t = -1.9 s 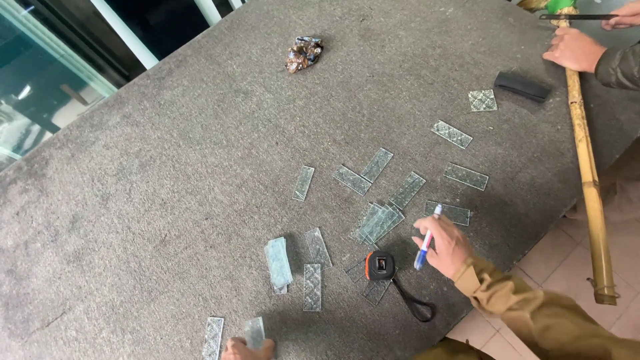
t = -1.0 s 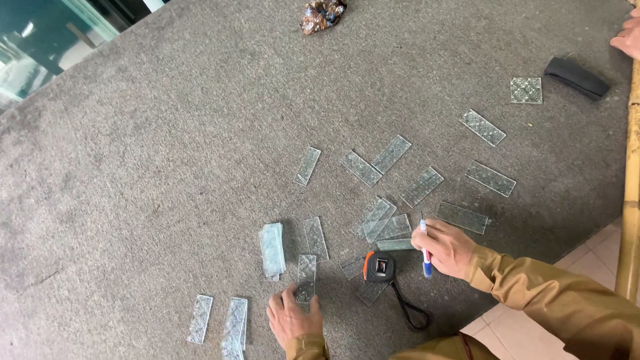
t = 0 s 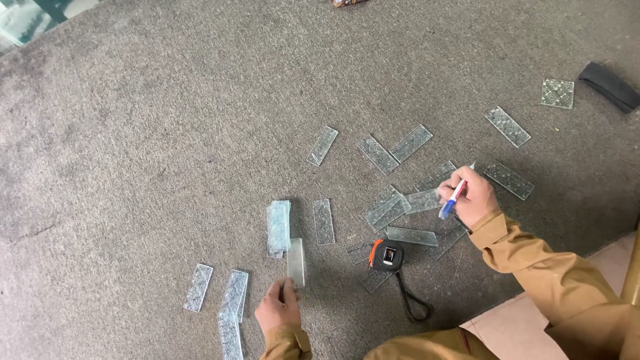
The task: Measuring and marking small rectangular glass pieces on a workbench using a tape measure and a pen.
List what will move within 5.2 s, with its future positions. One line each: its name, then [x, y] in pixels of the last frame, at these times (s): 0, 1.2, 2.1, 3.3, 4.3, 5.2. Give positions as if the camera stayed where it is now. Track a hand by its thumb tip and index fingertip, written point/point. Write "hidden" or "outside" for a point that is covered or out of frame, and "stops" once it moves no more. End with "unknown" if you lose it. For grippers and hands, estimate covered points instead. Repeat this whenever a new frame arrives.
white and blue marker pen: [455, 195] [426, 227] [414, 276] [379, 347] [358, 280] [338, 288]
orange and black tape measure: [386, 255] [386, 255] [386, 253] [367, 326] [350, 265] [334, 273]
patterned rectangular glass piece: [296, 263] [280, 291] [267, 293] stops
patterned rectangular glass piece: [388, 211] [382, 236] [320, 312] [311, 332] stops
patterned rectangular glass piece: [423, 201] hidden [436, 206] stops
left hand: [291, 282]/[293, 282] [277, 314]/[281, 312] [317, 311]/[316, 313] [339, 344]/[332, 321] [310, 288]/[308, 286] [307, 291]/[306, 287]
right hand: [440, 188]/[455, 190] [404, 223]/[420, 217] [394, 267]/[405, 263] [357, 358]/[347, 328] [354, 282]/[335, 266] [335, 291]/[315, 272]

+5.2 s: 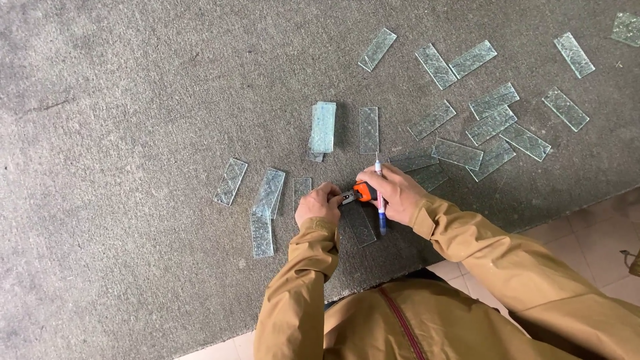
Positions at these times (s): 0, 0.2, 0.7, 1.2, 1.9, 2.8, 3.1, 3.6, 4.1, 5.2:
white and blue marker pen: [380, 196] [400, 197] [391, 233] [385, 227] [406, 233] [433, 243] [428, 232] [409, 233] [425, 244] [409, 272]
orange and black tape measure: [367, 191] [366, 186] [367, 188] [367, 188] [368, 188] [410, 236] [407, 226] [391, 225] [387, 220] [389, 220]
left hand: [343, 201]/[341, 197] [343, 200]/[340, 197] [341, 199]/[341, 198] [341, 200]/[342, 198] [342, 199]/[342, 197] [350, 247]/[354, 252] [353, 238]/[351, 236] [361, 235]/[358, 234] stops
right hand: [374, 200]/[359, 178] [380, 193]/[375, 168] [365, 217]/[361, 213] [363, 215]/[358, 209] [380, 215]/[370, 211] [418, 248]/[413, 221] [416, 236]/[409, 212] [398, 237]/[390, 214] [400, 242]/[402, 215] [383, 256]/[378, 252]

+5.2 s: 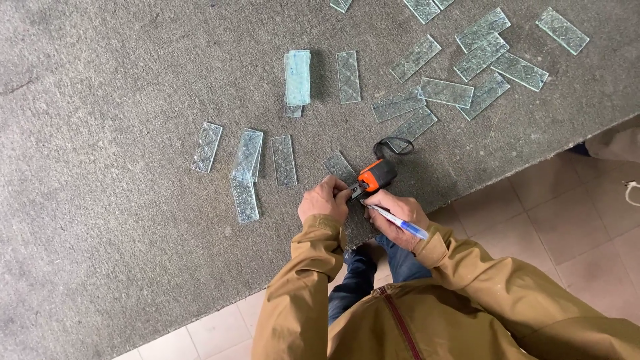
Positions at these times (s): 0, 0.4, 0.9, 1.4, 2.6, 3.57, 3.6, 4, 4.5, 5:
white and blue marker pen: [399, 222] [399, 221] [393, 184] [404, 190] [472, 97] [384, 151] stops
orange and black tape measure: [377, 175] [377, 176] [373, 180] [383, 191] [514, 74] stops
patterned rectangular glass piece: [341, 169] [341, 169] [341, 169] [355, 163] [340, 166] stops
patterned rectangular glass piece: [446, 93] [446, 93] [446, 93] [446, 93] [443, 86] [358, 177] stops
left hand: [349, 195]/[345, 193] [350, 194]/[346, 192] [349, 194]/[347, 192] [358, 172]/[331, 180] [371, 214]/[367, 218] [347, 196]/[346, 200] stops
right hand: [371, 208]/[365, 206] [372, 208]/[367, 206] [377, 189]/[371, 166] [376, 206]/[383, 182] [467, 92]/[463, 94] [369, 159]/[382, 151] stops

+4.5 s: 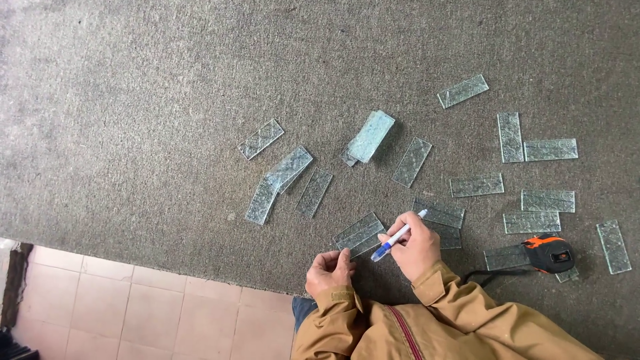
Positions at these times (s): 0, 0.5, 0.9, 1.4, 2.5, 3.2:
white and blue marker pen: [398, 236] [397, 236] [397, 235] [397, 235] [396, 236] [375, 232]
patterned rectangular glass piece: [363, 242] [362, 243] [362, 243] [362, 243] [362, 243] [352, 252]
right hand: [380, 237]/[395, 236] [380, 237]/[395, 235] [379, 238]/[394, 235] [379, 238]/[395, 235] [381, 235]/[392, 237] [355, 236]/[351, 235]

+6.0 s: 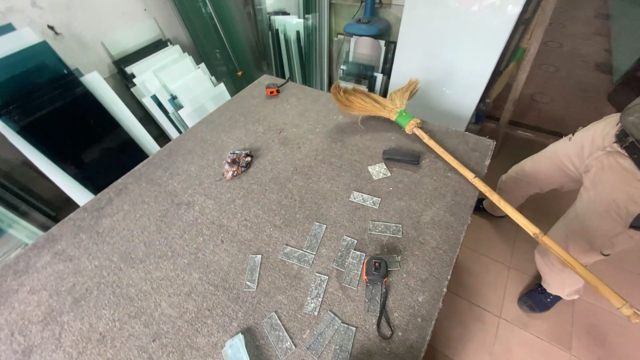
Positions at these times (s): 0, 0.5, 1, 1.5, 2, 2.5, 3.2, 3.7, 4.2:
white and blue marker pen: hidden hidden outside outside outside outside outside [383, 341] [382, 337]
stack of bluish glass pieces: [236, 349] [236, 349] [236, 349] [236, 349] [236, 349] [236, 349] [236, 349] [240, 350] [246, 359]

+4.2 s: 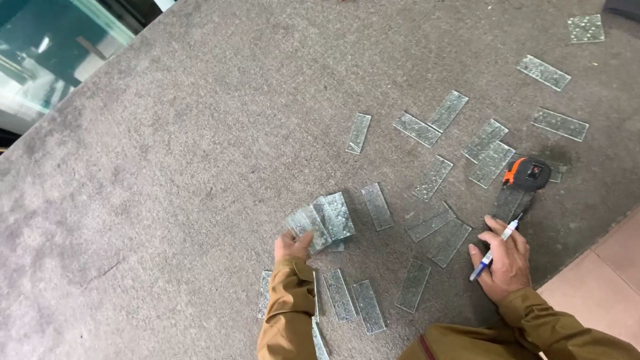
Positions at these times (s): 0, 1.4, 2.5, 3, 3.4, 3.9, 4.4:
patterned rectangular glass piece: [313, 226] [282, 228] [278, 233] [286, 238] stops
left hand: [315, 231]/[301, 232] [253, 245]/[242, 250] [279, 243]/[283, 243] [265, 243]/[242, 256] [243, 259]/[245, 262] [238, 270]/[243, 271] [239, 268]/[245, 269]

